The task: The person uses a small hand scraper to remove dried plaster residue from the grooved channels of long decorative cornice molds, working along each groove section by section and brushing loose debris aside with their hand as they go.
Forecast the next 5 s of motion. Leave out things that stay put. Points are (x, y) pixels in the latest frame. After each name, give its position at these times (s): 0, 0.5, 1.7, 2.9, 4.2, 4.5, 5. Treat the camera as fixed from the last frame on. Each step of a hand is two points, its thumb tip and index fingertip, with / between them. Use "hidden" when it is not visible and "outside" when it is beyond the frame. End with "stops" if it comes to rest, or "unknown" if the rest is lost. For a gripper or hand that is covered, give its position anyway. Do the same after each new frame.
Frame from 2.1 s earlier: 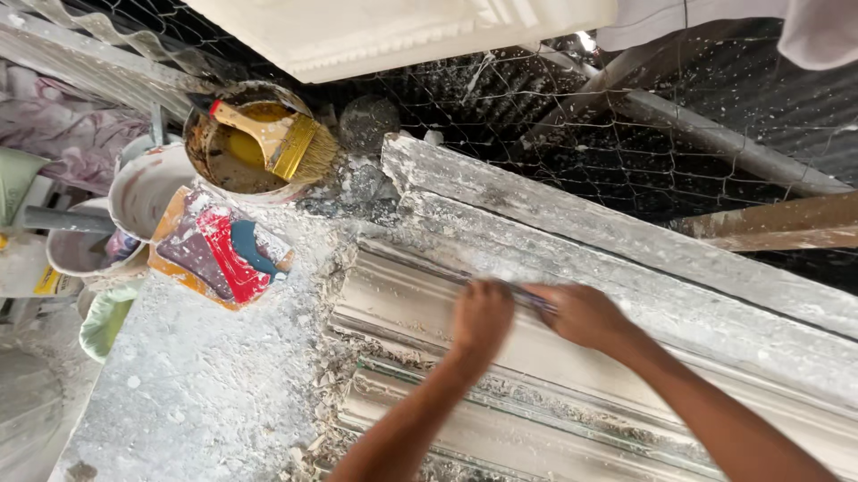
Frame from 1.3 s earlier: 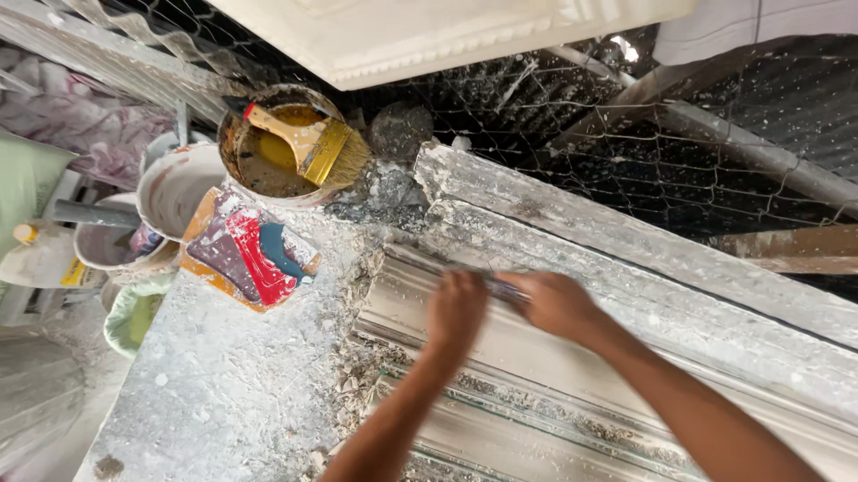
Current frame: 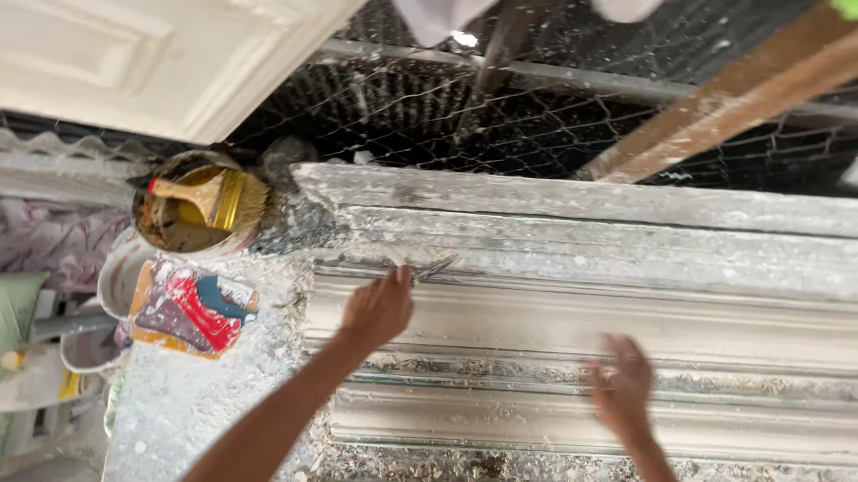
small metal hand scraper: (424, 272) (493, 271) (533, 265) (673, 275) (719, 279) (707, 274) (771, 280)
left hand: (401, 293)/(399, 276) (454, 264)/(477, 258) (509, 264)/(520, 256) (644, 268)/(666, 261) (696, 271)/(705, 268) (681, 265)/(691, 262) (746, 275)/(766, 270)
right hand: (593, 360)/(605, 334) (670, 371)/(697, 351) (651, 364)/(682, 344) (830, 377)/(853, 357) (823, 380)/(845, 361) (817, 378)/(842, 361) outside

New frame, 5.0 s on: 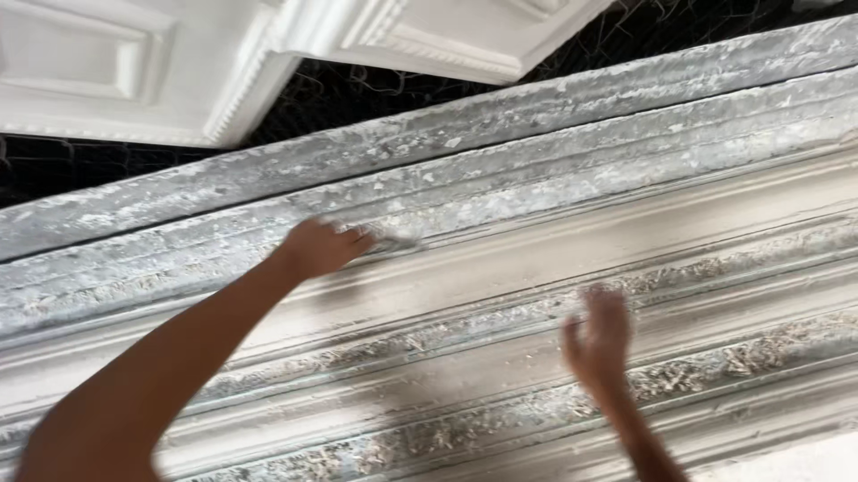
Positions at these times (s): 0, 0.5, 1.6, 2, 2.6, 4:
small metal hand scraper: (385, 242) (376, 248) (497, 212) (467, 225) (582, 193) (699, 168)
left hand: (351, 247)/(376, 234) (347, 252)/(369, 241) (456, 198)/(474, 192) (432, 230)/(459, 216) (548, 196)/(563, 187) (683, 164)/(697, 153)
right hand: (571, 316)/(585, 289) (642, 282)/(660, 256) (626, 289)/(643, 259) (742, 254)/(758, 228) (737, 256)/(753, 233) outside

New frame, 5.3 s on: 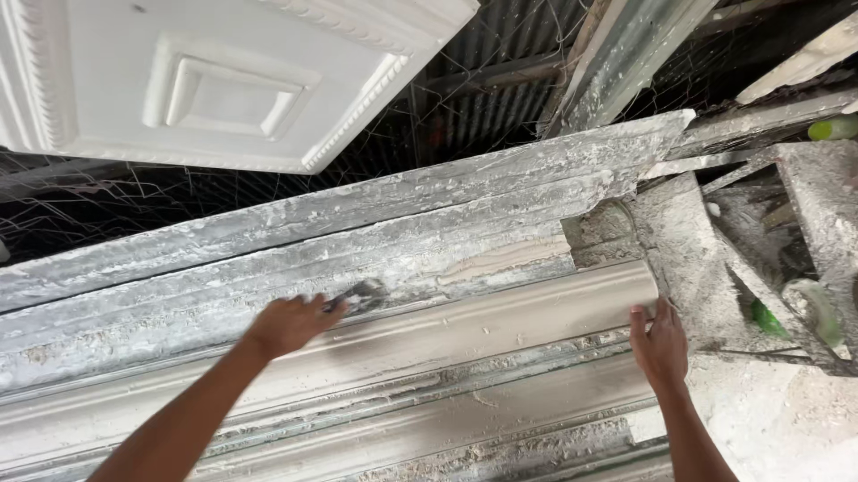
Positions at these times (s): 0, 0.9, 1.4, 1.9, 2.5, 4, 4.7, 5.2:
small metal hand scraper: (349, 296) (444, 276) (484, 263) (546, 261) (572, 250) outside outside outside
left hand: (322, 315)/(353, 298) (420, 294)/(428, 283) (455, 283)/(466, 270) (520, 271)/(529, 267) (543, 265)/(554, 253) outside outside outside
right hand: (644, 308)/(659, 294) (631, 310)/(658, 297) (629, 311)/(657, 297) (628, 313)/(657, 297) (628, 317)/(656, 301) outside outside outside

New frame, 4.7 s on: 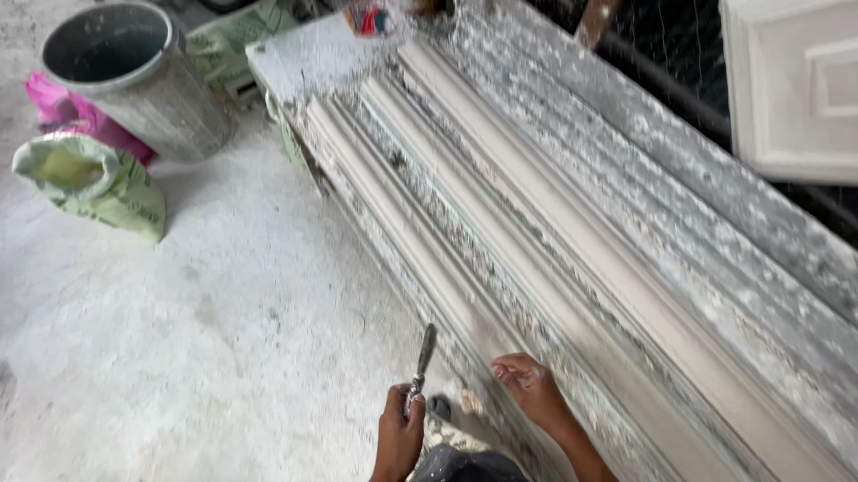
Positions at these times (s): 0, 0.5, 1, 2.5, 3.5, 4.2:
small metal hand scraper: (421, 367) (454, 159) (474, 184) (398, 96) (462, 186) (475, 190)
left hand: (418, 397)/(413, 391) (465, 185)/(448, 163) (482, 202)/(460, 182) (408, 108)/(402, 111) (442, 178)/(448, 188) (456, 186)/(463, 193)
right hand: (501, 367)/(499, 369) (533, 219)/(564, 202) (538, 238)/(575, 226) (536, 237)/(573, 236) (492, 323)/(516, 319) (492, 322)/(516, 324)

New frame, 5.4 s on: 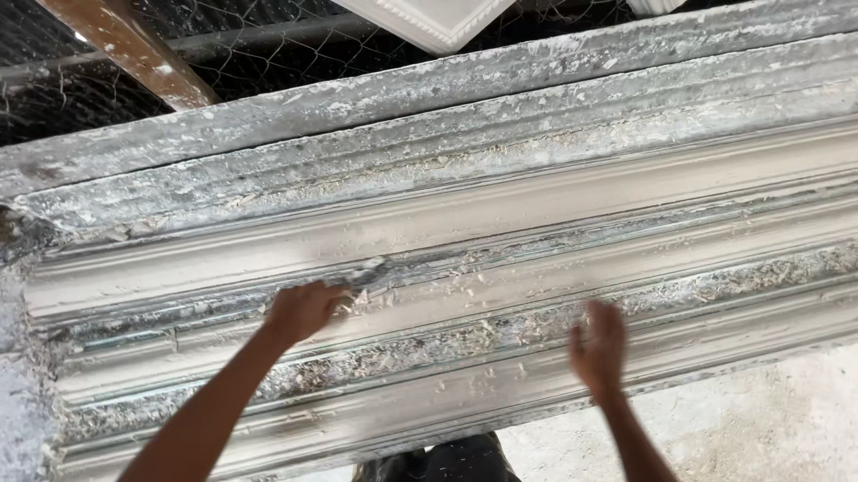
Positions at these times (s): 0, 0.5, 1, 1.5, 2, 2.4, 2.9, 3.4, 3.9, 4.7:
small metal hand scraper: (359, 278) (450, 262) (523, 248) (602, 231) (562, 246) (666, 222) (693, 222) (671, 224) (739, 224) (692, 223)
left hand: (345, 302)/(351, 292) (425, 288)/(429, 283) (501, 275)/(513, 263) (585, 255)/(582, 253) (550, 263)/(554, 254) (643, 246)/(648, 236) (680, 234)/(683, 225) (659, 242)/(659, 236) (727, 246)/(723, 241) (671, 244)/(677, 232)
right hand: (576, 320)/(585, 299) (606, 310)/(622, 283) (608, 312)/(623, 285) (599, 318)/(614, 293) (759, 273)/(775, 264) (766, 271)/(785, 250) (779, 270)/(787, 248) (829, 192)/outside (816, 202)/(852, 192) outside

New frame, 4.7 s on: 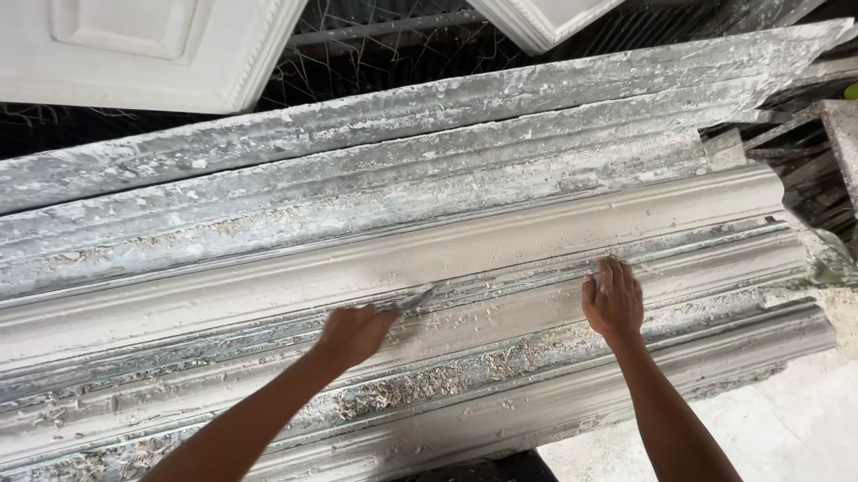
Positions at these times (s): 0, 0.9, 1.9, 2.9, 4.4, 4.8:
small metal hand scraper: (410, 301) (530, 273) (535, 268) (558, 264) (743, 224) (589, 314)
left hand: (381, 327)/(396, 310) (508, 298)/(517, 292) (506, 292)/(514, 282) (545, 280)/(546, 275) (730, 246)/(728, 241) (593, 349)/(577, 321)
right hand: (588, 275)/(602, 255) (604, 326)/(614, 302) (590, 329)/(603, 302) (692, 309)/(703, 283) (666, 320)/(684, 293) (672, 299)/(687, 271)

